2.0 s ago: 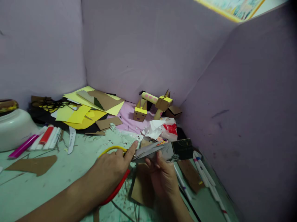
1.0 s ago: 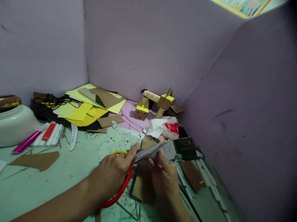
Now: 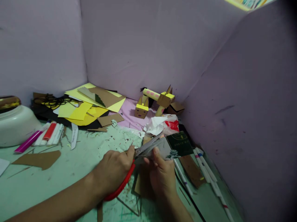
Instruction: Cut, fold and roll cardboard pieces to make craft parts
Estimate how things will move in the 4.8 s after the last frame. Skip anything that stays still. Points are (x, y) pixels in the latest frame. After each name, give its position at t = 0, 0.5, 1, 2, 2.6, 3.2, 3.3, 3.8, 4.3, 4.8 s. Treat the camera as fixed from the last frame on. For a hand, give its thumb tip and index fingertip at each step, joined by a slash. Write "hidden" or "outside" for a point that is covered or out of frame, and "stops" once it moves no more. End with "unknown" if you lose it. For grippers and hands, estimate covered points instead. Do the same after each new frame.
scissors with red and yellow handles: (133, 158) (107, 137) stops
green and white printed cardboard strip: (166, 148) (148, 152) (135, 166) (125, 149) (124, 145) (125, 148) (126, 150) (121, 161) (124, 172) (130, 163)
creased brown cardboard strip with plain white back: (144, 176) (144, 176) (144, 176) (144, 176) (148, 169) (157, 163) (153, 159) (135, 160) (141, 165) (142, 164)
left hand: (122, 162)/(133, 148) (111, 138)/(110, 133) (136, 140)/(133, 147) (125, 138)/(113, 148) (124, 138)/(117, 144) (126, 141)/(119, 145) (127, 142)/(120, 147) (135, 147)/(130, 156) (139, 153)/(136, 160) (142, 157)/(140, 153)
right hand: (155, 146)/(153, 145) (152, 146)/(151, 145) (136, 152)/(136, 150) (162, 140)/(153, 148) (147, 161)/(157, 154) (161, 149)/(163, 157) (160, 148)/(161, 156) (144, 149)/(146, 157) (148, 148)/(141, 148) (147, 149)/(143, 149)

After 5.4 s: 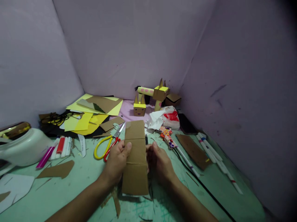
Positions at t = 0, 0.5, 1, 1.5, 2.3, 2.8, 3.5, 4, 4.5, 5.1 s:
green and white printed cardboard strip: (135, 162) (152, 141) (137, 143) stops
creased brown cardboard strip with plain white back: (135, 158) (140, 150) (127, 125) (143, 191) (142, 196) (141, 194) (140, 180) (139, 182) (143, 192) (145, 197)
left hand: (135, 142)/(137, 145) (138, 146)/(132, 137) (123, 140)/(120, 139) (122, 201)/(136, 192) (128, 210)/(139, 194) (126, 210)/(138, 194) (132, 192)/(134, 178) (132, 172)/(128, 155) (127, 213)/(140, 198) (136, 205)/(140, 197)
right hand: (152, 141)/(140, 155) (144, 144)/(145, 148) (151, 140)/(154, 131) (151, 193)/(143, 192) (159, 207)/(143, 198) (158, 206)/(145, 199) (147, 191)/(148, 170) (148, 191)/(150, 162) outside/(148, 195) (155, 211)/(146, 182)

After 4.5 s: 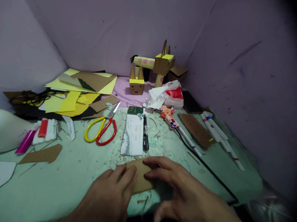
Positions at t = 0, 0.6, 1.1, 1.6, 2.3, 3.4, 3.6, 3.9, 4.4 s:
creased brown cardboard strip with plain white back: (139, 175) (140, 180) (132, 141) (137, 143) (139, 138) (141, 144) (142, 144) (150, 136) (160, 131)
left hand: (122, 194)/(136, 178) (131, 187)/(136, 179) (137, 146)/(136, 142) (134, 150)/(134, 153) (131, 146)/(115, 156) (129, 149)/(129, 157) (129, 151)/(129, 160) (126, 137)/(124, 149) (133, 134)/(127, 119)
right hand: (147, 209)/(145, 177) (152, 192)/(143, 165) (132, 140)/(133, 141) (137, 143)/(139, 144) (141, 130)/(140, 128) (129, 154)/(139, 151) (128, 155)/(137, 152) (143, 133)/(149, 131) (158, 135)/(157, 120)

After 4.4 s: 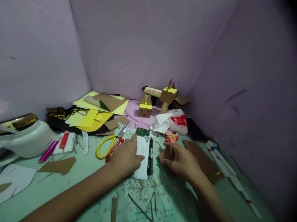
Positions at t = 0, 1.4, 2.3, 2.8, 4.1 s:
green and white printed cardboard strip: (141, 153) (139, 183) (138, 197) (111, 144) (138, 179)
left hand: (141, 156)/(137, 140) (126, 168)/(139, 158) (121, 189)/(137, 177) (111, 160)/(113, 168) (113, 207)/(134, 190)
right hand: (164, 160)/(164, 144) (161, 187)/(154, 185) (152, 203)/(139, 192) (189, 173)/(194, 167) (147, 191)/(147, 214)

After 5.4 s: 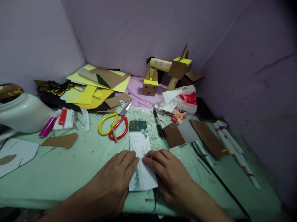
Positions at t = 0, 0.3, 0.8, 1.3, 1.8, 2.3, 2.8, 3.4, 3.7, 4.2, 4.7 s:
green and white printed cardboard strip: (141, 154) (141, 153) (141, 149) (141, 153) (141, 152) (140, 140) stops
left hand: (122, 181)/(139, 160) (124, 175)/(142, 159) (126, 167)/(141, 160) (127, 179)/(138, 164) (127, 177)/(138, 165) (134, 149)/(126, 160) (134, 149)/(126, 157) (135, 122)/(135, 121) (137, 124)/(135, 124) stops
right hand: (158, 179)/(141, 161) (154, 171)/(141, 158) (154, 166)/(142, 157) (155, 173)/(143, 160) (151, 170)/(142, 161) (145, 150)/(149, 157) (141, 152)/(137, 149) (145, 159)/(133, 148) (143, 159)/(133, 148) (141, 161)/(133, 142) (143, 157)/(134, 143)

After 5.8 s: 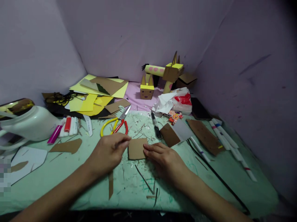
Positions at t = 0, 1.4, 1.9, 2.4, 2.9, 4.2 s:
green and white printed cardboard strip: (138, 149) (143, 147) (145, 145) (145, 137) (145, 139) (142, 152)
left hand: (130, 145)/(135, 144) (139, 134)/(137, 144) (142, 131)/(141, 142) (135, 131)/(140, 124) (135, 135)/(141, 128) (134, 140)/(132, 147)
right hand: (150, 157)/(142, 153) (140, 143)/(138, 147) (148, 132)/(149, 142) (149, 127)/(144, 133) (157, 126)/(141, 128) (157, 169)/(145, 169)

